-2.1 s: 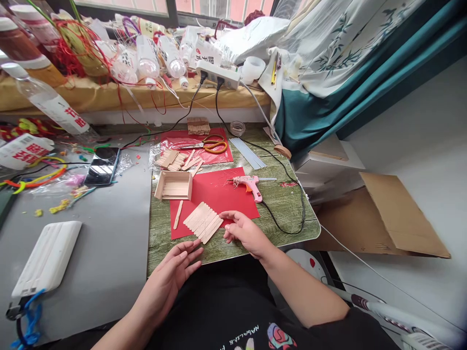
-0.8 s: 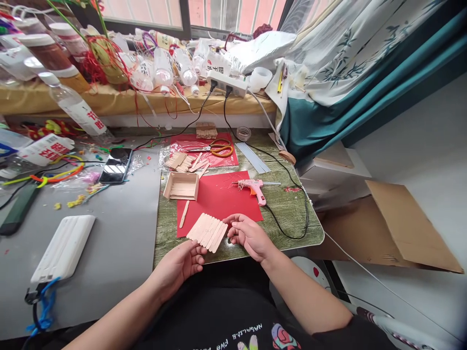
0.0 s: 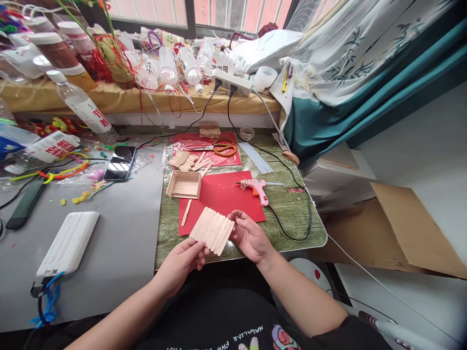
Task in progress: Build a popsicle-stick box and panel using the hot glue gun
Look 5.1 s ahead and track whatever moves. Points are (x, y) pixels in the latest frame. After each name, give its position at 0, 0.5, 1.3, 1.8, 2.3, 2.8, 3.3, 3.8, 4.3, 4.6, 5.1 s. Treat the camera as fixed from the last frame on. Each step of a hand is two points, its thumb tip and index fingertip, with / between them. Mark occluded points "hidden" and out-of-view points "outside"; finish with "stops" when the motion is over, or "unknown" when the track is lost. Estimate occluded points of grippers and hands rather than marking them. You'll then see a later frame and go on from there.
flat popsicle-stick panel: (212, 230) (223, 225) (222, 223) (212, 233) (207, 230) (200, 230) (197, 230) (193, 222) (183, 202) (180, 194) (181, 182)
left hand: (207, 241)/(205, 249) (220, 236)/(218, 245) (191, 217)/(193, 217) (200, 223)/(198, 228) (193, 223)/(192, 225) (186, 223)/(185, 226) (182, 224)/(183, 226) (172, 225)/(174, 222) (160, 208)/(164, 205) (158, 199)/(163, 195) (162, 187)/(167, 184)
right hand: (236, 220)/(235, 214) (243, 208)/(222, 210) (244, 202)/(216, 205) (230, 208)/(203, 218) (224, 215)/(206, 218) (217, 231)/(212, 229) (213, 231)/(212, 231) (209, 220)/(208, 219) (206, 202)/(198, 200) (203, 195)/(196, 193) (201, 184)/(194, 181)

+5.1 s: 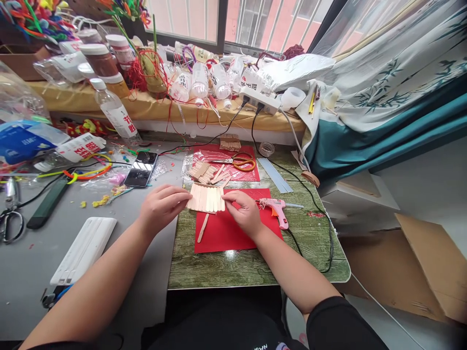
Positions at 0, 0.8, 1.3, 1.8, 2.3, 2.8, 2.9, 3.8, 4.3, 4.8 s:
left hand: (186, 201)/(192, 199) (187, 195)/(193, 193) (187, 196)/(193, 194) (186, 197)/(192, 195) (187, 197)/(191, 193) (196, 214)/(201, 180) (195, 213)/(201, 177) stops
right hand: (227, 202)/(220, 199) (223, 197)/(218, 195) (222, 198)/(217, 196) (222, 199)/(216, 196) (222, 200)/(217, 197) (223, 199)/(217, 196) (223, 199)/(217, 196) (222, 199)/(217, 195) (223, 199)/(218, 194) (212, 213)/(216, 186)

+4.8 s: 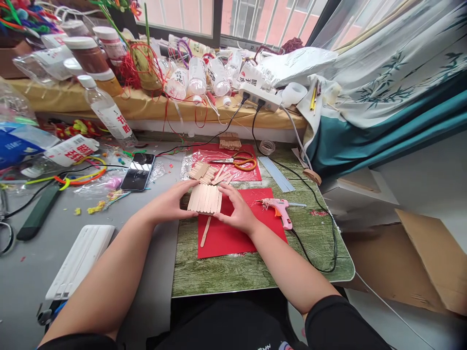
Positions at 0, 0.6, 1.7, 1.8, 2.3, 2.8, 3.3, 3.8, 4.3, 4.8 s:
single popsicle stick: (205, 231) (205, 231) (205, 231) (205, 231) (205, 231) (205, 231) (205, 231) (205, 231) (204, 236) (167, 225)
left hand: (198, 214)/(200, 182) (195, 214)/(198, 182) (193, 215)/(198, 183) (193, 215)/(197, 182) (194, 215)/(198, 182) (198, 206)/(199, 178) (207, 209)/(203, 175) (206, 234)/(185, 210) (197, 246)/(200, 239) (165, 237)/(162, 236)
right hand: (215, 216)/(218, 189) (215, 217)/(219, 190) (215, 219)/(218, 189) (215, 219)/(218, 189) (215, 218)/(218, 190) (215, 219)/(218, 190) (220, 211)/(222, 188) (228, 207)/(225, 187) (219, 223)/(227, 185) (217, 223)/(225, 184)

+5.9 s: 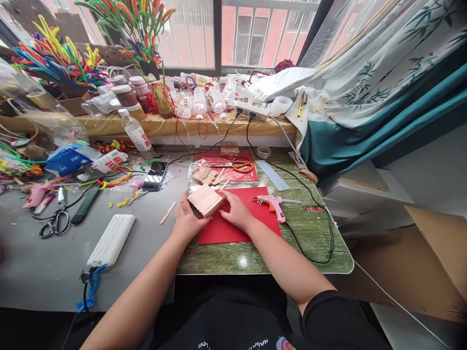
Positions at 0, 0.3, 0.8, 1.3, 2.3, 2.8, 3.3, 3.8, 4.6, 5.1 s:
flat popsicle-stick panel: (206, 199) (206, 202) (214, 207) (227, 210) (225, 209) (224, 208) (223, 210) (229, 209) stops
open popsicle-stick box: (207, 209) (208, 212) (215, 219) (228, 222) (225, 222) (224, 221) (224, 224) (233, 222) stops
left hand: (210, 217)/(184, 191) (209, 220)/(187, 191) (211, 225)/(198, 192) (222, 231)/(214, 193) (211, 219)/(212, 197) (210, 215)/(212, 197) (202, 205)/(204, 196) (231, 219)/(233, 201) (237, 220)/(239, 198) (238, 220)/(238, 196)
right hand: (221, 211)/(219, 190) (222, 212)/(218, 194) (228, 219)/(224, 204) (241, 226)/(238, 210) (238, 221)/(239, 205) (239, 220)/(241, 203) (235, 225)/(237, 216) (245, 224)/(242, 211) (245, 221)/(239, 220) (244, 222)/(239, 221)

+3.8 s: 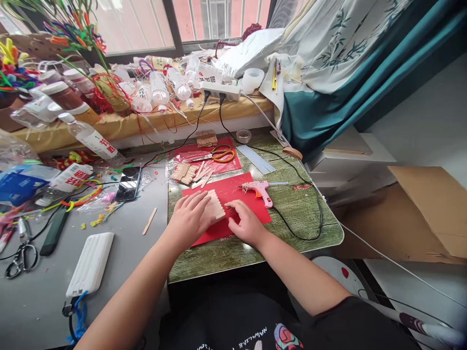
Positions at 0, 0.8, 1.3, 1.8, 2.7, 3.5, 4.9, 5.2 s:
right hand: (230, 219)/(224, 207) (227, 217)/(221, 217) (227, 218)/(222, 218) (228, 218)/(223, 218) (229, 219)/(220, 211) (261, 197)/(263, 187) (266, 201)/(266, 194) (263, 199)/(262, 193)

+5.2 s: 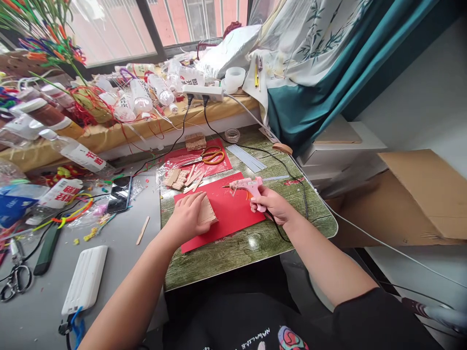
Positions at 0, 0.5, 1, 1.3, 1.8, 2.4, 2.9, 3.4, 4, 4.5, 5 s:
pink hot glue gun: (250, 187) (238, 188) (234, 190) (232, 189) (231, 190) stops
right hand: (251, 199)/(251, 193) (243, 203)/(233, 192) (237, 204)/(231, 195) (227, 196)/(230, 195) (226, 192)/(227, 194) (224, 198)/(229, 200) (223, 196)/(233, 206) (224, 198)/(233, 207) (224, 199)/(233, 207) (222, 198)/(225, 201) (224, 201)/(233, 208)

